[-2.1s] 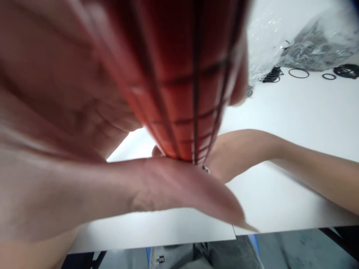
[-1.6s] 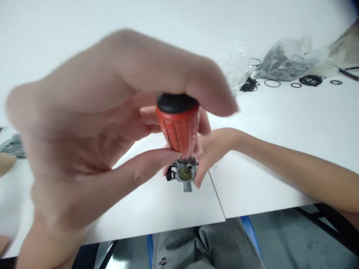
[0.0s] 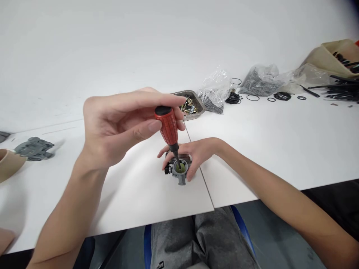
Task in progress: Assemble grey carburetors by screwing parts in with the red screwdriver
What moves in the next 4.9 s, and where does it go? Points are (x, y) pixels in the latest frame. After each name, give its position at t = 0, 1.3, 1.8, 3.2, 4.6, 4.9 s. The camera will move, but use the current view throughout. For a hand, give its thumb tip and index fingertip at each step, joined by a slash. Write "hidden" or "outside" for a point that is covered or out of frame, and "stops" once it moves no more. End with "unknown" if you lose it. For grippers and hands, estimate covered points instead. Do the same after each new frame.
red screwdriver: (171, 137) (170, 138) (171, 138) (169, 139) (163, 140) (164, 141)
left hand: (165, 125)/(184, 100) (167, 133)/(183, 104) (168, 134)/(186, 105) (174, 140)/(185, 111) (179, 139)/(180, 110) (170, 129)/(188, 110)

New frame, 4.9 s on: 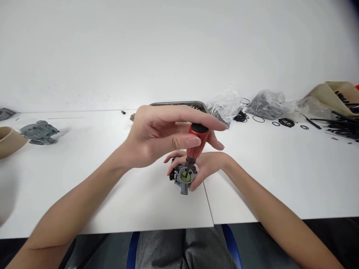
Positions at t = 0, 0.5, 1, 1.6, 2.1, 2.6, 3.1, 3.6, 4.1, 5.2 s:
red screwdriver: (194, 149) (195, 147) (194, 142) (203, 154) (213, 151) (200, 151) (204, 153) (219, 148) (211, 154) (204, 148)
left hand: (201, 139)/(224, 126) (209, 157)/(212, 130) (223, 124)/(206, 149) (229, 149)/(175, 149) (253, 113)/(233, 141) (233, 126)/(197, 134) (246, 97)/(226, 124) (268, 113)/(246, 131) (240, 120)/(244, 119) (246, 123)/(224, 125)

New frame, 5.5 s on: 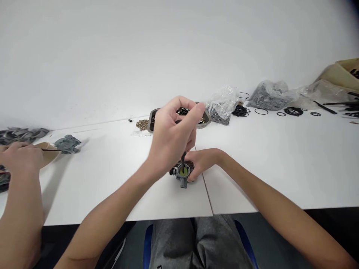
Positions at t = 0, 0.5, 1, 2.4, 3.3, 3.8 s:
red screwdriver: (183, 146) (183, 150) (182, 153) (193, 141) (169, 140) (162, 139)
left hand: (207, 106)/(197, 115) (200, 143)/(191, 150) (218, 111)/(209, 119) (221, 152)/(216, 152) (176, 114)/(176, 121) (161, 136)/(162, 137)

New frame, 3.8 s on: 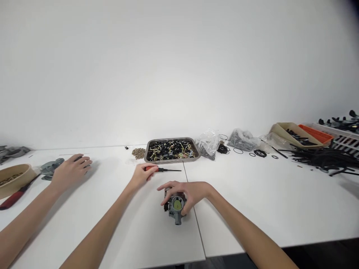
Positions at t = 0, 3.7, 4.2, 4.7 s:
grey carburetor with brass plate: (177, 205) hidden (281, 171) (281, 171)
grey carburetor: hidden (78, 168) (98, 166) (118, 165)
left hand: (157, 167)/(157, 168) (68, 155)/(63, 148) unknown
right hand: (183, 217)/(163, 207) (194, 169)/(189, 174) (189, 174)/(184, 177) (186, 173)/(183, 175)

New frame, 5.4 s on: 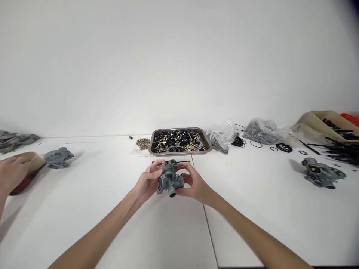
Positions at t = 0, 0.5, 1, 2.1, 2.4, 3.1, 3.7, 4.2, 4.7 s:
grey carburetor: (170, 179) (175, 182) (179, 201) stops
brass shaft with black lever: hidden hidden hidden hidden hidden hidden hidden (188, 142) (153, 155)
left hand: (164, 171)/(164, 164) (162, 174)/(168, 159) (154, 163)/(158, 159) (162, 171)/(163, 168) (161, 169)/(163, 165) (158, 160)/(156, 149) (160, 161)/(158, 160) (159, 160)/(155, 159) (144, 149)/(139, 151)
right hand: (175, 192)/(177, 168) (181, 188)/(181, 176) (181, 214)/(174, 199) (180, 145)/(183, 145) (182, 145)/(185, 144) (154, 156)/(153, 154) (193, 142)/(194, 141) (187, 141)/(187, 140) (158, 156)/(158, 154)

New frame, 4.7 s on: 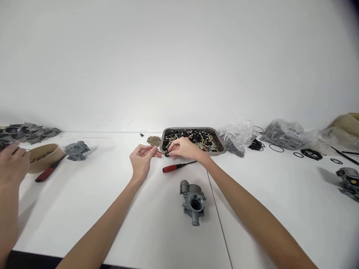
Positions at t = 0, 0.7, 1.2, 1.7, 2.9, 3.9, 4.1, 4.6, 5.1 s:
brass shaft with black lever: (165, 153) (168, 156) (141, 147) (150, 147) (170, 193) (185, 205) stops
left hand: (157, 147)/(152, 149) (167, 158)/(166, 152) (139, 143)/(140, 147) (150, 148)/(147, 149) (169, 192)/(164, 190) (179, 212)/(177, 203) (179, 213)/(179, 203) (183, 204)/(181, 198) (182, 205)/(181, 203)
right hand: (170, 154)/(169, 153) (166, 149)/(165, 149) (164, 144)/(163, 147) (193, 175)/(184, 176) (192, 176)/(181, 186) stops

